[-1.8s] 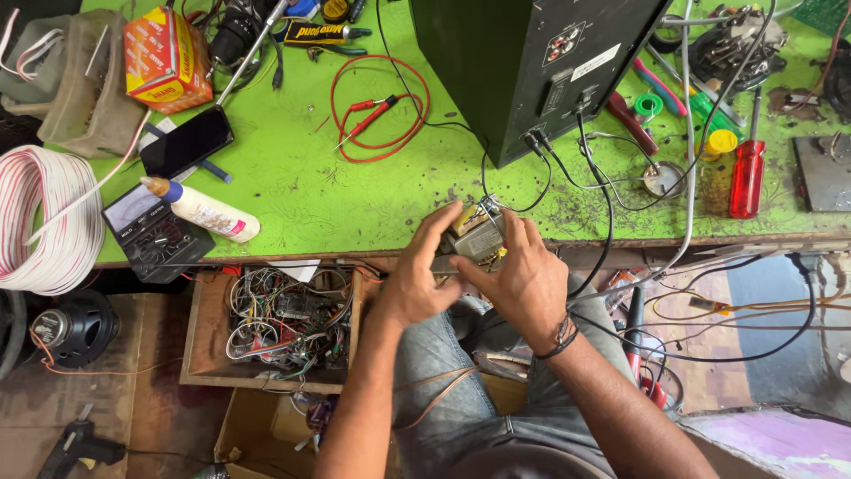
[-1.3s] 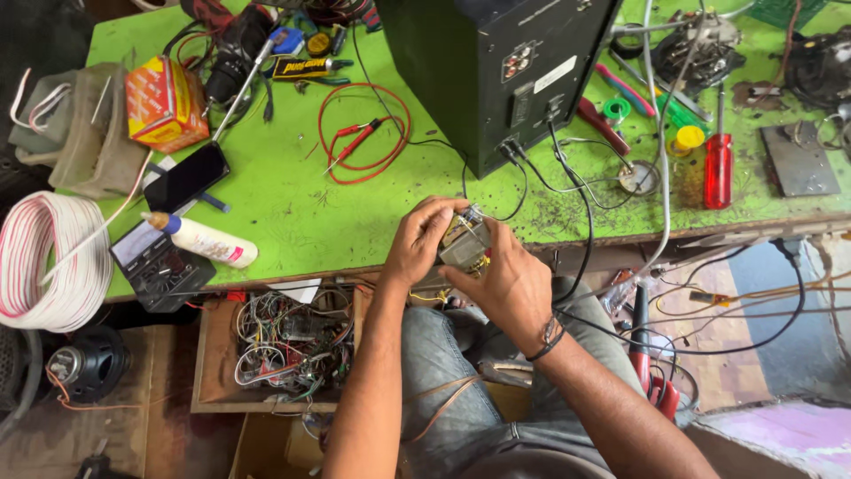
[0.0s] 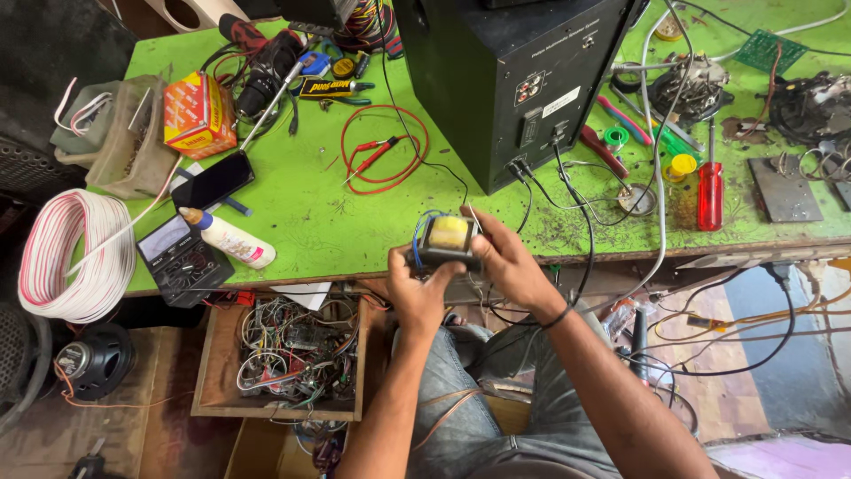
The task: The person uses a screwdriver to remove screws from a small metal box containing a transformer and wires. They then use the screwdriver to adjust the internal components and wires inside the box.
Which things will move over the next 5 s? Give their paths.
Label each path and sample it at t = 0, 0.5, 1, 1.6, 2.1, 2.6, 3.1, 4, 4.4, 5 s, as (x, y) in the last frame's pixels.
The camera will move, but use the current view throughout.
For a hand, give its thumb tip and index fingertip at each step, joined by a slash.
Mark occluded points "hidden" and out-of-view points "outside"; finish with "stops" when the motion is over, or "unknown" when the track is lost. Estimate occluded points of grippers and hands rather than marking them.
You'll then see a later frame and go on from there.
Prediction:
small pink-handled screwdriver: (476, 221) (489, 236) (491, 239) (469, 243) (466, 243) (469, 247) (475, 254) stops
left hand: (463, 262)/(427, 246) (469, 251)/(430, 250) (479, 249)/(450, 202) (476, 251)/(451, 210) (462, 242)/(445, 210) (462, 240)/(448, 217) (459, 244)/(443, 219) stops
right hand: (469, 239)/(462, 208) (462, 238)/(475, 199) (497, 260)/(497, 238) (477, 260)/(474, 238) (471, 267)/(472, 238) (470, 260)/(472, 236) (479, 265)/(478, 246) (474, 269)/(475, 256) stops

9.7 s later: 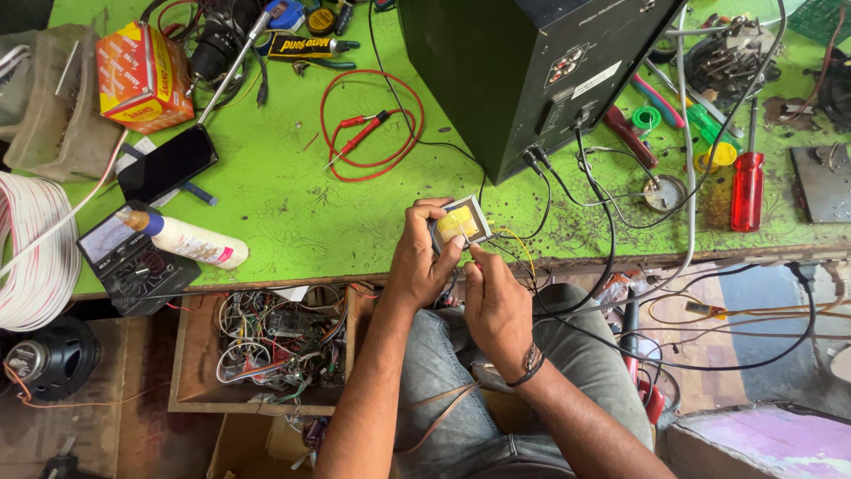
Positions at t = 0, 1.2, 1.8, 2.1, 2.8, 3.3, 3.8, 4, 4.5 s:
small pink-handled screwdriver: (471, 246) (465, 242) (467, 239) (467, 240) (466, 235) (470, 250) (464, 231) (473, 247) (463, 237)
left hand: (459, 238)/(441, 212) (456, 231)/(437, 207) (457, 230)/(437, 206) (457, 233)/(438, 209) (459, 218)/(440, 193) (458, 219)/(441, 197) (457, 221)/(442, 198) (457, 219)/(441, 198) (454, 234)/(439, 208)
right hand: (470, 266)/(472, 249) (464, 261)/(467, 241) (469, 254)/(471, 237) (469, 254)/(471, 238) (465, 245)/(467, 226) (462, 249)/(468, 226) (460, 247)/(464, 222) (465, 247)/(471, 227) (455, 254)/(463, 233)

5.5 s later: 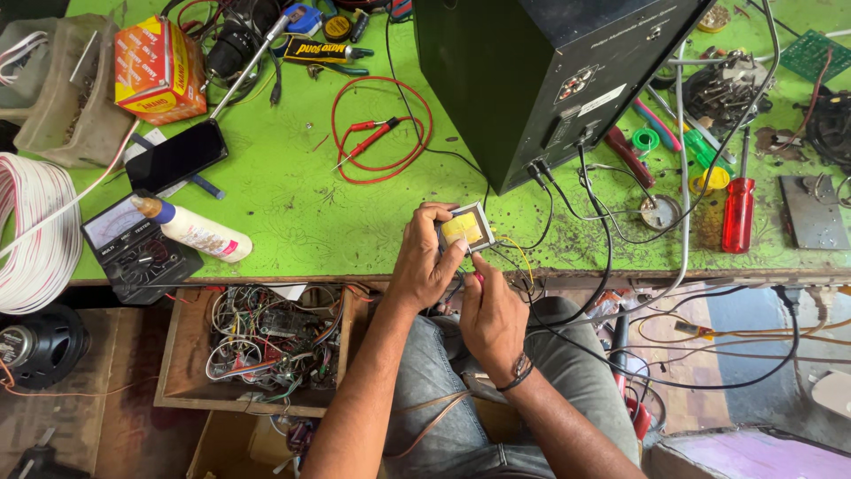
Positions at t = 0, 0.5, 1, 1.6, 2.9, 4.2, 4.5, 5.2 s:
small pink-handled screwdriver: (476, 270) (477, 266) (470, 247) (474, 264) (493, 273) (481, 258) (483, 264) (474, 244)
right hand: (470, 278)/(478, 258) (468, 269)/(475, 253) (466, 265)/(472, 251) (468, 272)/(472, 254) (482, 272)/(484, 252) (472, 258)/(475, 242) (476, 263)/(481, 245) (470, 260)/(475, 242)

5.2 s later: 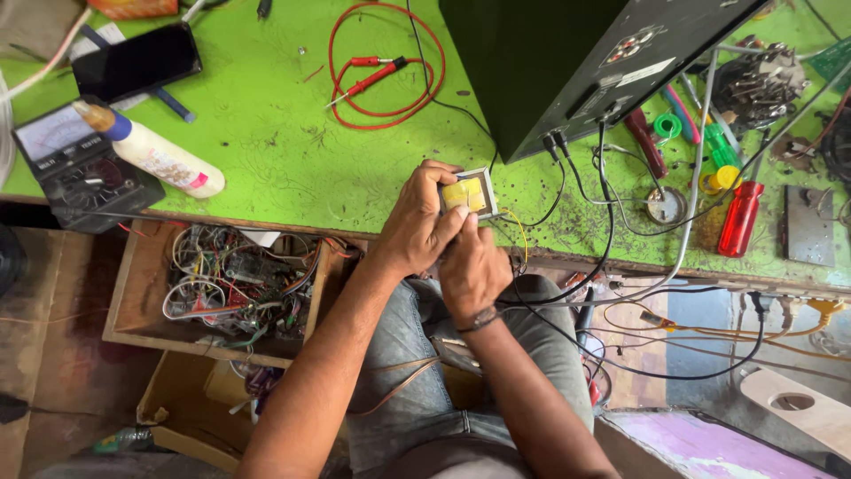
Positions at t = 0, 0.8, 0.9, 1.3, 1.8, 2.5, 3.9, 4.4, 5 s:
small pink-handled screwdriver: (469, 212) (487, 223) (489, 240) (487, 242) (488, 240) (483, 226) (507, 181) (518, 168) (505, 241)
left hand: (465, 208)/(449, 180) (467, 204)/(450, 171) (466, 206)/(449, 173) (466, 204)/(450, 173) (465, 205)/(451, 172) (467, 204)/(451, 173) (475, 202)/(464, 167) (471, 195)/(453, 165) (446, 180)/(456, 163)
right hand: (463, 228)/(472, 210) (482, 227)/(486, 208) (480, 237)/(486, 218) (478, 238)/(485, 219) (479, 235)/(486, 215) (474, 227)/(482, 210) (476, 185)/(498, 174) (497, 161)/(503, 177) (493, 230)/(497, 218)

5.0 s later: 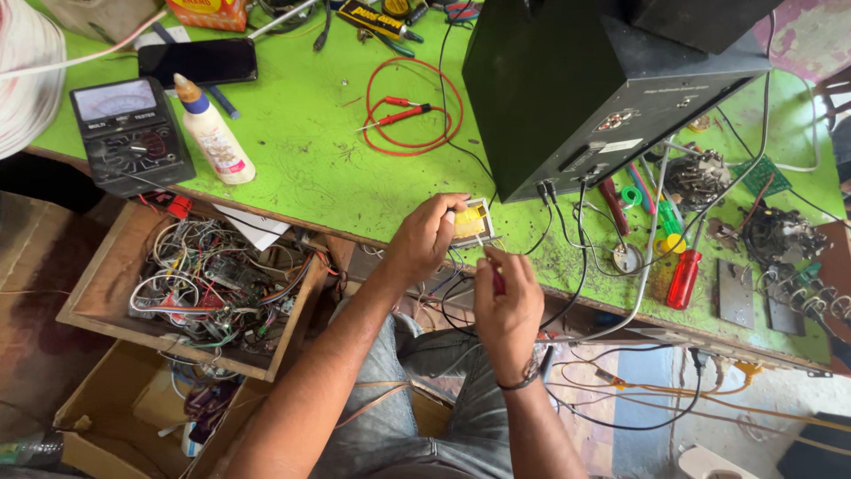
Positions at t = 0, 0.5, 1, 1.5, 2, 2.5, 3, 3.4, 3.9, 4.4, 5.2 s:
small pink-handled screwdriver: (495, 273) (493, 270) (484, 268) (485, 267) (487, 251) (494, 227) (513, 224) (498, 215) (510, 212) (498, 274) (489, 273)
right hand: (485, 262)/(490, 252) (482, 258)/(485, 246) (475, 258)/(482, 247) (477, 256)/(481, 244) (480, 245)/(486, 239) (474, 219)/(484, 216) (498, 209)/(501, 220) (483, 210)/(490, 220) (495, 206)/(499, 209) (487, 259)/(492, 251) (475, 261)/(481, 247)

